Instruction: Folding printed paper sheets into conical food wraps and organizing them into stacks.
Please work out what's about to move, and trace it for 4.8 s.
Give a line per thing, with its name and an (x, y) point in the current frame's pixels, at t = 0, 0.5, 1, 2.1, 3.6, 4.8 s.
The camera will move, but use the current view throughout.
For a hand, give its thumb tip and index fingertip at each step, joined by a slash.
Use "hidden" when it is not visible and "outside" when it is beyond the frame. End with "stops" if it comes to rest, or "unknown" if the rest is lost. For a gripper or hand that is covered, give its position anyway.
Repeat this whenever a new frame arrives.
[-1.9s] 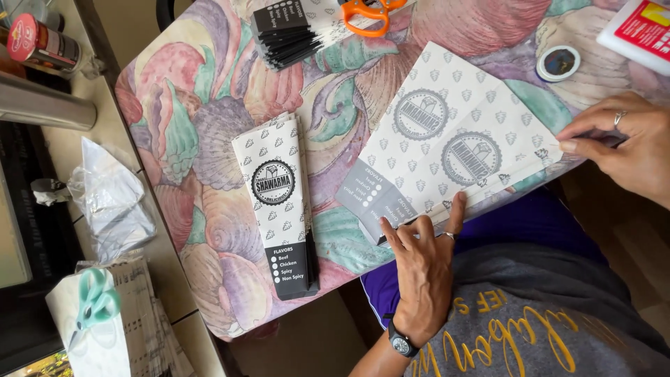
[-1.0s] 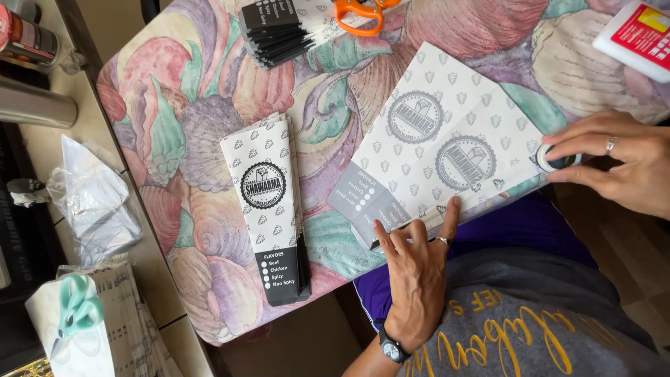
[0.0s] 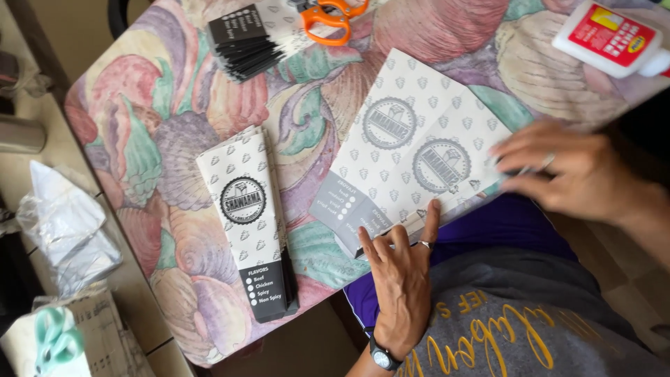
small round white-rimmed jar: (510, 167) (477, 194) (477, 195) (392, 237) (312, 256) (312, 256)
printed shawarma wrapper sheet: (417, 152) (415, 150) (415, 152) (412, 151) (418, 156) (404, 144)
left hand: (386, 247)/(436, 202) (388, 247)/(435, 204) (395, 241)/(435, 204) (419, 244)/(402, 225) (367, 252)/(377, 251) (423, 249)/(410, 235)
right hand: (498, 188)/(497, 168) (469, 212)/(463, 198) (469, 211)/(461, 196) (428, 236)/(431, 216) (441, 215)/(436, 213) (412, 198)/(418, 206)

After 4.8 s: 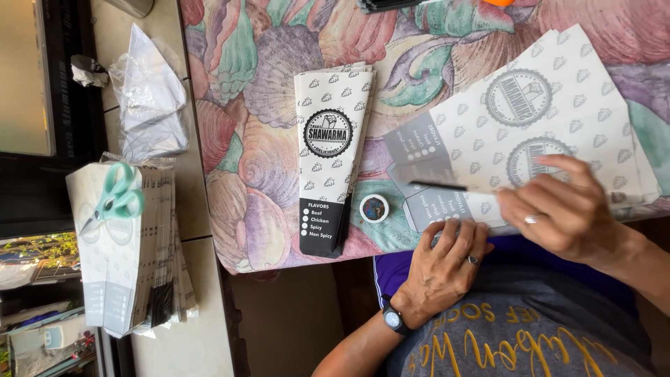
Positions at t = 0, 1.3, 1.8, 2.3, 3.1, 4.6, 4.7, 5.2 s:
small round white-rimmed jar: (374, 208) (374, 208) (374, 208) (374, 208) (374, 208) (374, 208) (374, 208) (467, 157)
printed shawarma wrapper sheet: (518, 131) (490, 144) (506, 166) (511, 165) (518, 164) (492, 170) (496, 164) (492, 183)
left hand: (491, 242)/(483, 224) (487, 223)/(467, 192) (441, 211)/(448, 193) (424, 196)/(432, 187) (424, 193)/(437, 188) (499, 240)/(494, 199) (488, 223)/(486, 196) (508, 242)/(495, 195)
right hand: (500, 189)/(504, 199) (495, 133)/(487, 115) (481, 190)/(479, 187) (542, 191)/(538, 196) (580, 201)/(579, 199) unknown

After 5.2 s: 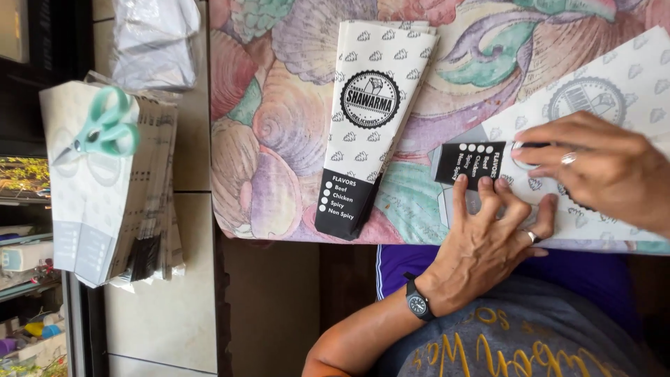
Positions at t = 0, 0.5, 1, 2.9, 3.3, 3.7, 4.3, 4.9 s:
small round white-rimmed jar: (528, 152) (498, 138) (479, 149) outside stops
printed shawarma wrapper sheet: (560, 186) (566, 196) (585, 182) (377, 108) (376, 118) stops
printed shawarma wrapper sheet: (581, 105) (581, 105) (581, 105) (581, 105) (605, 144) (627, 143) stops
left hand: (544, 250)/(550, 199) (542, 248)/(549, 200) (546, 249)/(554, 200) (376, 175)/(337, 141) (446, 190)/(418, 156) (519, 224)/(518, 213) (524, 229)/(511, 219) (472, 226)/(486, 215)
right hand: (532, 172)/(517, 157) (512, 153)/(492, 153) (497, 172)/(482, 160) (658, 209)/(669, 176) (621, 235)/(624, 213) (630, 216)/(626, 207) (621, 238)/(628, 213) (547, 217)/(555, 224)

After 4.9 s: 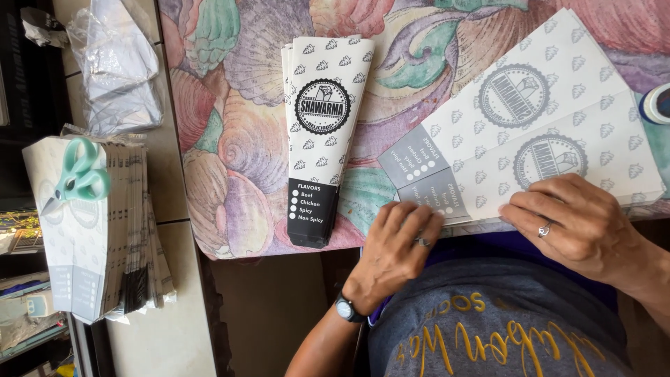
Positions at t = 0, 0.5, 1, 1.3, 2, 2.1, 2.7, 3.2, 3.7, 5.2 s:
small round white-rimmed jar: (657, 104) (657, 104) (657, 104) (657, 104) (657, 104) (657, 104) (657, 104) (657, 104) (657, 104) (609, 202)
printed shawarma wrapper sheet: (523, 134) (496, 134) (501, 137) (499, 137) (491, 137) (494, 139) (509, 143) (531, 140) (550, 139) (545, 125)
left hand: (429, 225)/(440, 213) (424, 223)/(417, 220) (418, 218)/(416, 220) (419, 217)/(411, 223) (428, 232)/(447, 217) (434, 237)/(447, 213) (480, 258)/(483, 215) (450, 239)/(494, 210) (451, 237)/(506, 209) (455, 233)/(505, 204)
right hand: (500, 206)/(508, 211) (506, 204)/(511, 210) (506, 209)/(507, 204) (504, 206)/(510, 201) (501, 205)/(508, 200) (501, 203)/(509, 200) (542, 201)/(546, 196) (536, 196)/(548, 200) (574, 199)/(577, 190) (594, 218)/(603, 200)

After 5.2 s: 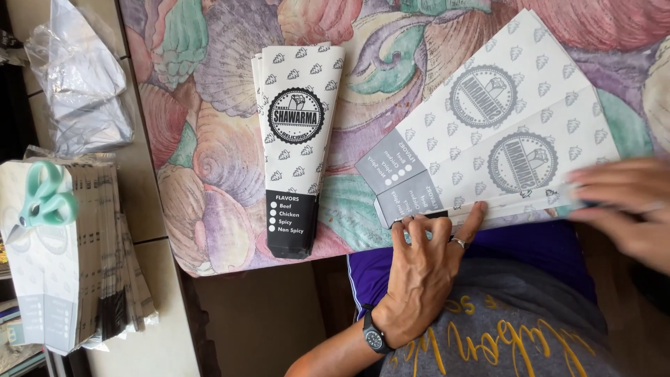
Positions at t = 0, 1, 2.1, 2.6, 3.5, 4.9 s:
small round white-rimmed jar: (579, 196) (454, 213) (342, 228) stops
printed shawarma wrapper sheet: (495, 134) (493, 133) (486, 137) (485, 134) (498, 134) (482, 161)
left hand: (435, 235)/(481, 204) (480, 250)/(466, 203) (394, 229)/(399, 243) (419, 222)/(428, 202) (458, 227)/(438, 204) (455, 232)/(430, 197)
right hand: (567, 211)/(575, 193) (482, 222)/(493, 203) (488, 203)/(484, 198) (474, 195)/(480, 200) (478, 199)/(497, 190) (462, 180)/(460, 170)

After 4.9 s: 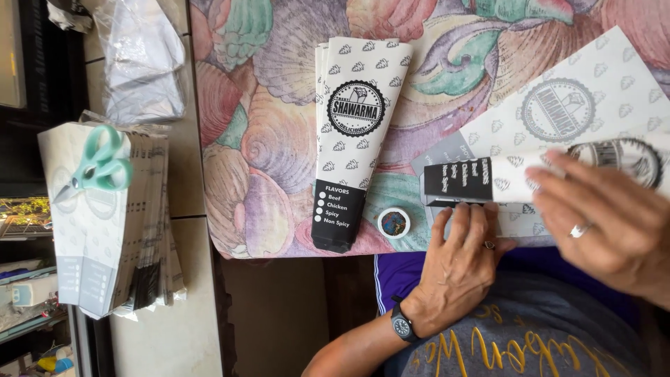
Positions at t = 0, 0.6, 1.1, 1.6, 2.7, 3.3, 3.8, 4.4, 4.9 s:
small round white-rimmed jar: (394, 222) (394, 222) (394, 222) (394, 222) (394, 222) (501, 187) (591, 155) outside (661, 128)
printed shawarma wrapper sheet: (555, 173) (565, 183) (566, 182) (569, 184) (547, 184) (578, 186) (577, 177) (571, 180) (579, 180)
left hand: (512, 243)/(489, 204) (462, 219)/(472, 203) (456, 216)/(473, 205) (462, 214)/(481, 203) (517, 265)/(533, 206) (494, 237)/(533, 213) (491, 242)/(537, 218) (489, 237)/(537, 208) (490, 243)/(536, 220)
right hand: (531, 190)/(531, 180) (529, 208)/(526, 208) (623, 219)/(612, 207) (624, 214)/(623, 212) (597, 193)/(559, 181) (523, 203)/(500, 185) (425, 196)/(415, 188) (664, 140)/(664, 122) (416, 203)/(410, 194)

